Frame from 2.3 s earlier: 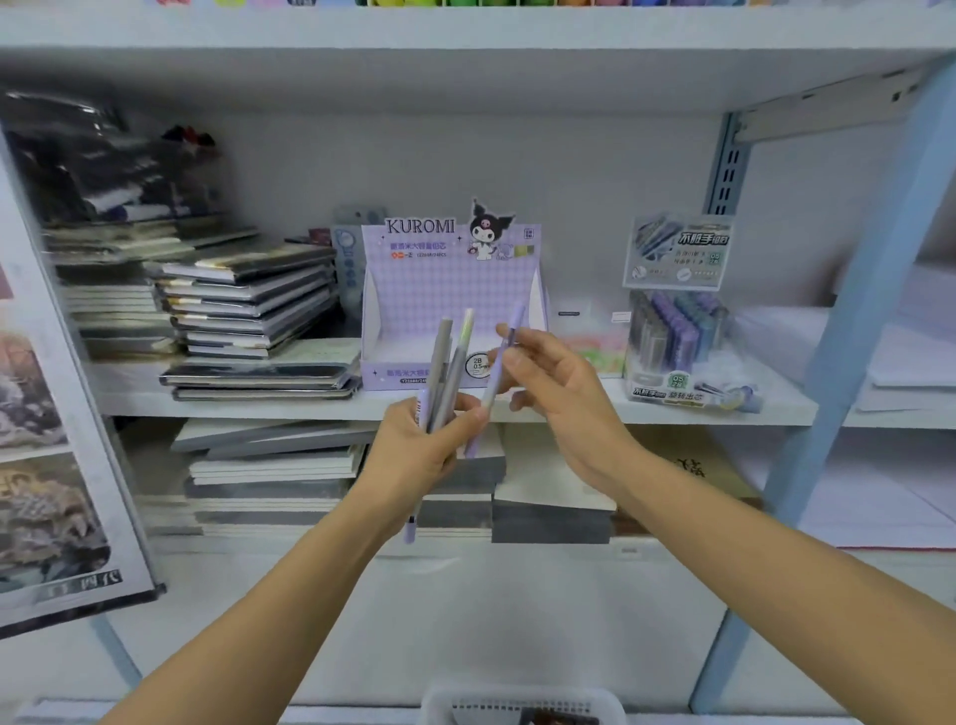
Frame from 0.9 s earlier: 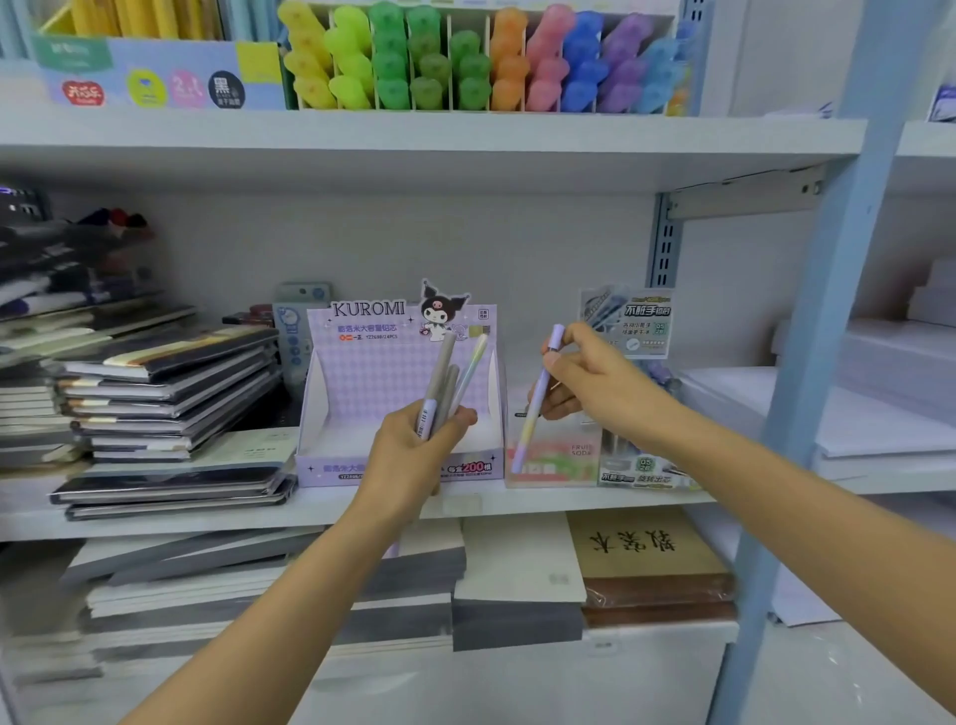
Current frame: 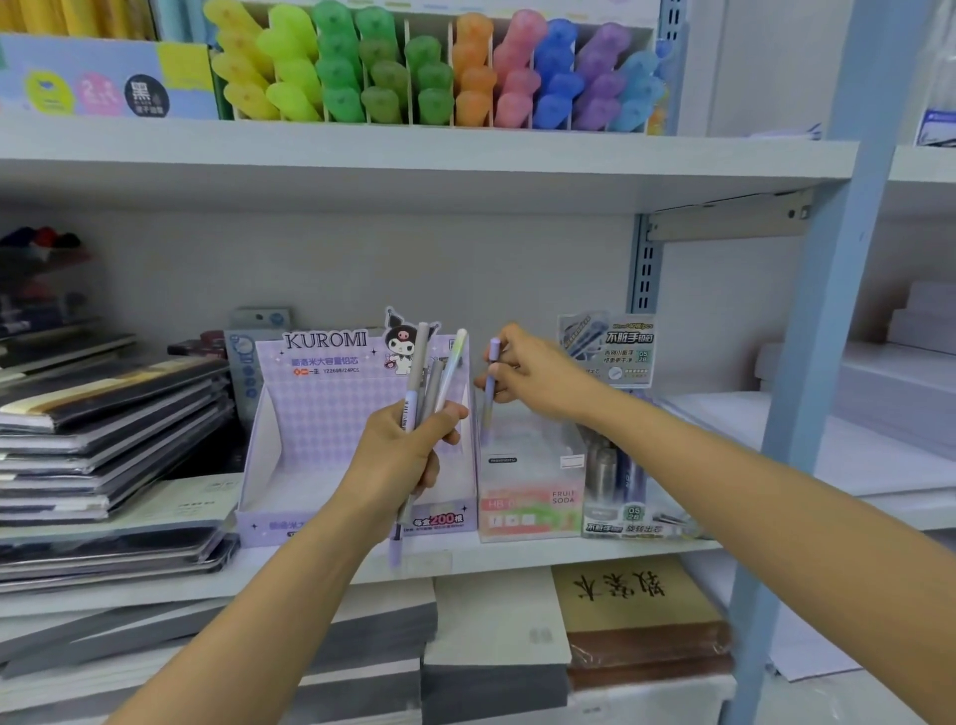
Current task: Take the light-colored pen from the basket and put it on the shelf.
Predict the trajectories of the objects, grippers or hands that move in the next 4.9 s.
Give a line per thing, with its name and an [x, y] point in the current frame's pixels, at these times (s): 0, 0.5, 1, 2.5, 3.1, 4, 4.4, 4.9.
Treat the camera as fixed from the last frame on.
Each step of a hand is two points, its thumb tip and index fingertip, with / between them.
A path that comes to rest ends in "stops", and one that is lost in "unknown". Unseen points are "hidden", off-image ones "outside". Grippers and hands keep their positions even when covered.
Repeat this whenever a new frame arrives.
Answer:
pastel pink and green pen: [447, 378] [449, 379] [458, 377] [493, 404] [512, 388] [501, 404] stops
gray pen: hidden hidden hidden [442, 374] [439, 385] [450, 407] [480, 403] [450, 387]
gray pen: [415, 377] [416, 379] [417, 377] [415, 349] [417, 362] [408, 381] [438, 379] [338, 353]
purple and yellow gradient pen: [402, 486] [403, 485] [402, 486] [410, 462] [405, 466] [393, 486] [405, 455] [373, 466]
gray pen with white cap: hidden hidden hidden [429, 366] hidden hidden hidden [360, 367]
left hand: [457, 403]/[452, 430] [458, 405]/[455, 434] [459, 406]/[470, 422] [474, 380]/[471, 391] [439, 382]/[436, 420] [457, 404]/[442, 430] [491, 411]/[474, 433] [421, 358]/[425, 368]
right hand: [497, 358]/[495, 359] [499, 361]/[498, 347] [495, 338]/[491, 331] [508, 324]/[495, 321] [523, 347]/[520, 347] [505, 359]/[504, 361] [513, 359]/[503, 355] [503, 457]/[502, 447]

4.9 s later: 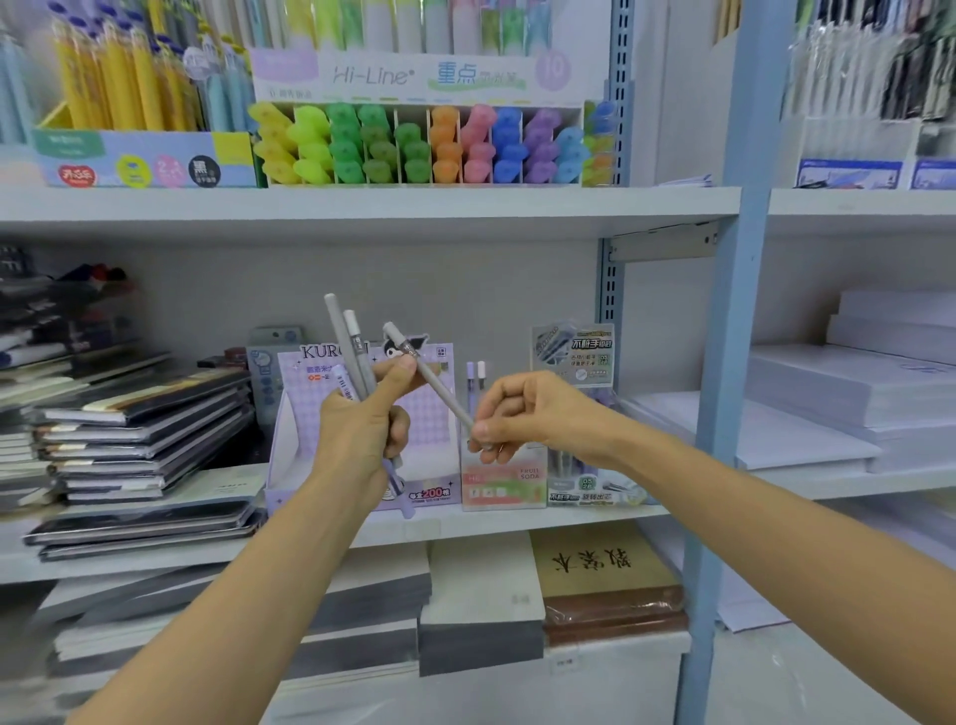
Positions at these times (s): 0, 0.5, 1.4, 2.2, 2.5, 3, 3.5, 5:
gray pen: [433, 381] [468, 406] [502, 393] [493, 399] stops
gray pen: [348, 356] [405, 358] [420, 384] [450, 388] [473, 362] [435, 367] [490, 386] [510, 400]
purple and yellow gradient pen: [375, 441] [386, 451] [395, 470] [407, 470] [400, 479] [395, 443] [412, 447] [426, 455]
gray pen with white cap: [364, 366] [413, 373] [431, 402] [456, 403] [442, 411] [382, 368] [438, 369] [418, 400]
left hand: [410, 358]/[414, 367] [431, 374]/[448, 396] [432, 393]/[457, 412] [456, 401]/[478, 421] [454, 412]/[460, 434] [424, 364]/[421, 367] [454, 365]/[463, 382] [436, 413]/[455, 413]
right hand: [474, 431]/[474, 426] [481, 344]/[475, 351] [510, 360]/[510, 367] [467, 344]/[458, 341] [504, 310]/[501, 317] [475, 417]/[483, 418] [509, 310]/[500, 305] [508, 365]/[511, 361]

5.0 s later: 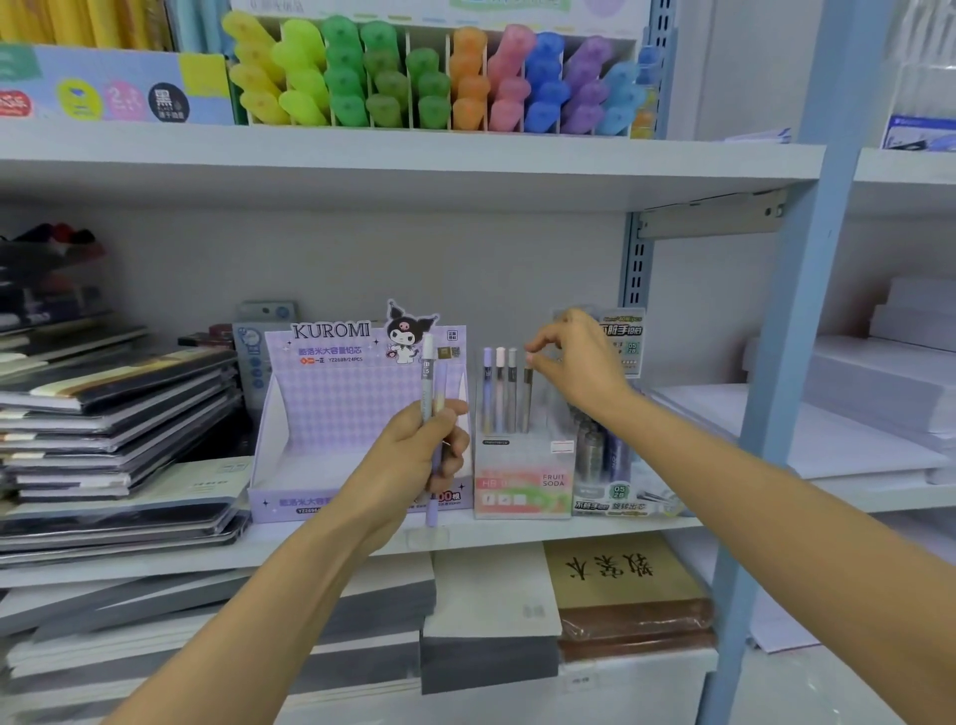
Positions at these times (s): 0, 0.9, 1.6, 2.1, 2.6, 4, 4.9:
purple and yellow gradient pen: [435, 456] [489, 383] [526, 470] [566, 364] [547, 385] [537, 394] [537, 394]
gray pen with white cap: [427, 392] [366, 385] [446, 373] [458, 389] [455, 404] [534, 360] [487, 398]
left hand: [448, 407]/[470, 407] [435, 389]/[452, 402] [514, 407]/[510, 407] [461, 390]/[490, 418] [455, 404]/[485, 428] [495, 483]/[494, 409] [483, 524]/[487, 430]
right hand: [528, 352]/[531, 348] [542, 368]/[540, 370] [496, 366]/[483, 361] [586, 307]/[593, 313] [551, 337]/[558, 342] [573, 320]/[563, 319] [492, 367]/[484, 355]

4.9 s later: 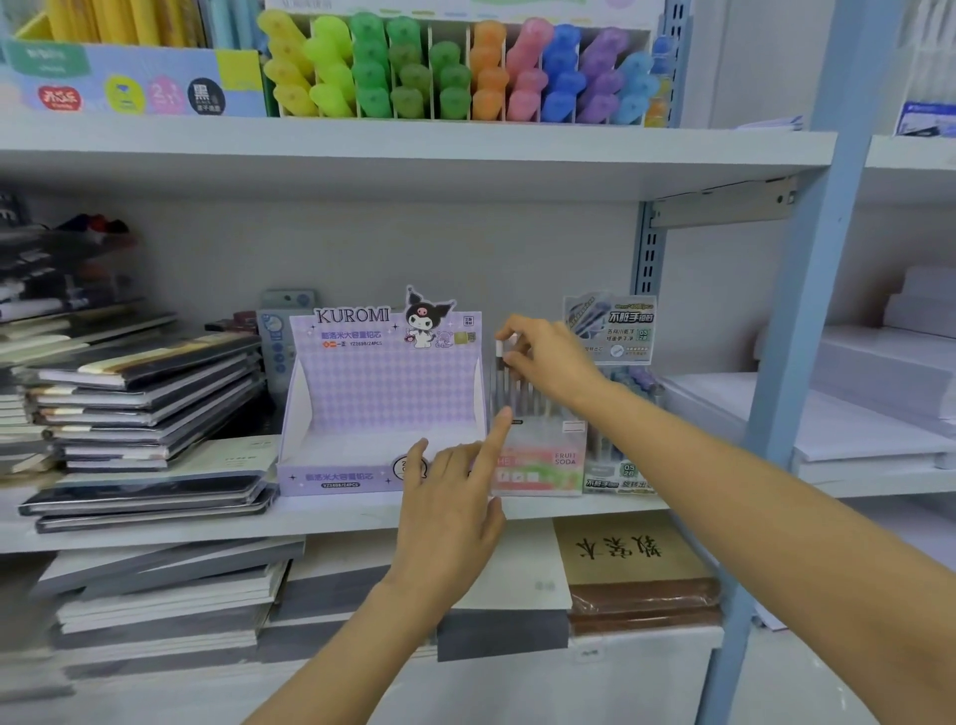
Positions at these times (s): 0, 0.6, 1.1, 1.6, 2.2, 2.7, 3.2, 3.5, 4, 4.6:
left hand: [497, 499]/[503, 409] outside/[491, 714] outside outside outside outside outside outside outside outside
right hand: [506, 351]/[498, 340] [478, 645]/[485, 663] outside outside outside outside outside outside outside outside

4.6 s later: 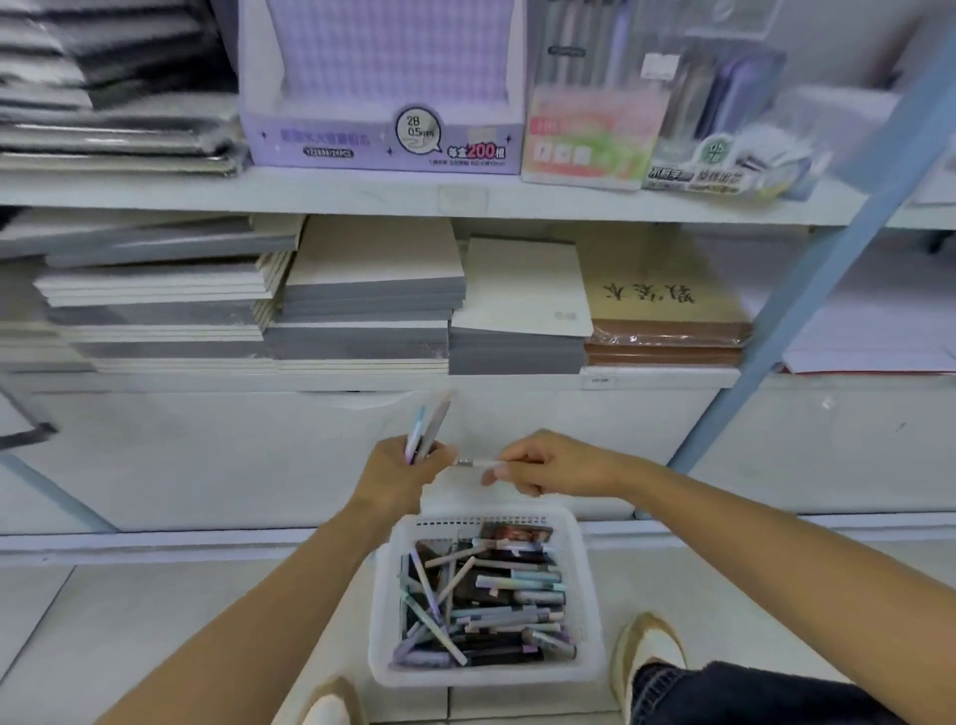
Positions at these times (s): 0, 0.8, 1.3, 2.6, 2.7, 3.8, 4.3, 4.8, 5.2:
pale pink pen: [481, 465] [586, 220] outside outside outside stops
pale pink pen: [432, 431] [435, 89] outside outside outside [580, 62] outside outside [595, 16]
taupe gray pen: hidden [439, 115] hidden hidden hidden outside outside [499, 7] [517, 12]
light blue pen: [414, 442] [397, 167] outside [455, 20] [459, 18] outside [452, 2] [481, 46] [476, 74]
lilac and blue gradient pen: [409, 456] [403, 218] [478, 54] [440, 77] [442, 76] [432, 45] [455, 77] [468, 103] [458, 130]
left hand: [451, 446]/[444, 465] [494, 116]/[497, 136] outside/[593, 30] outside outside outside outside outside/[563, 35] [525, 23]/[514, 51]
right hand: [494, 465]/[487, 485] [560, 198]/[541, 220] outside outside outside outside outside outside outside

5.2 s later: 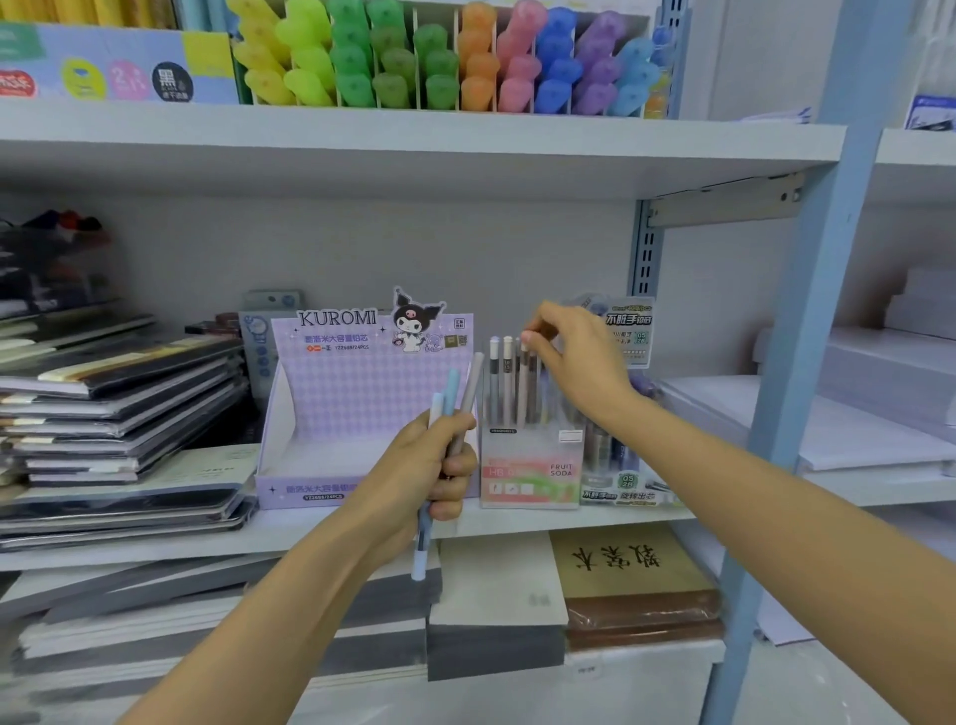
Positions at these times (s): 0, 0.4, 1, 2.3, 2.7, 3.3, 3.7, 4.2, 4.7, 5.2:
taupe gray pen: [466, 407] [475, 403] [477, 408] [547, 373] [539, 380] stops
light blue pen: [439, 445] [447, 450] [390, 453] [454, 432] [464, 423] [479, 442] [473, 394] [546, 475] [575, 363] [558, 379]
lilac and blue gradient pen: [427, 486] [433, 491] [387, 485] [432, 468] [439, 474] [449, 481] [387, 458] [458, 428] [451, 425] [453, 413]
left hand: [472, 414]/[466, 427] [480, 414]/[508, 433] [445, 395]/[445, 413] [472, 392]/[497, 421] [475, 412]/[496, 430] [492, 413]/[518, 439] [441, 386]/[440, 406] [526, 414]/[524, 430] [466, 402]/[496, 410] [459, 415]/[487, 412]
right hand: [526, 331]/[531, 337] [514, 330]/[504, 315] [550, 425]/[543, 417] [561, 327]/[556, 333] [545, 334]/[548, 328] [502, 371]/[490, 363] [547, 399]/[547, 393] [505, 382]/[489, 381] [607, 304]/[605, 308] [565, 335]/[565, 338]

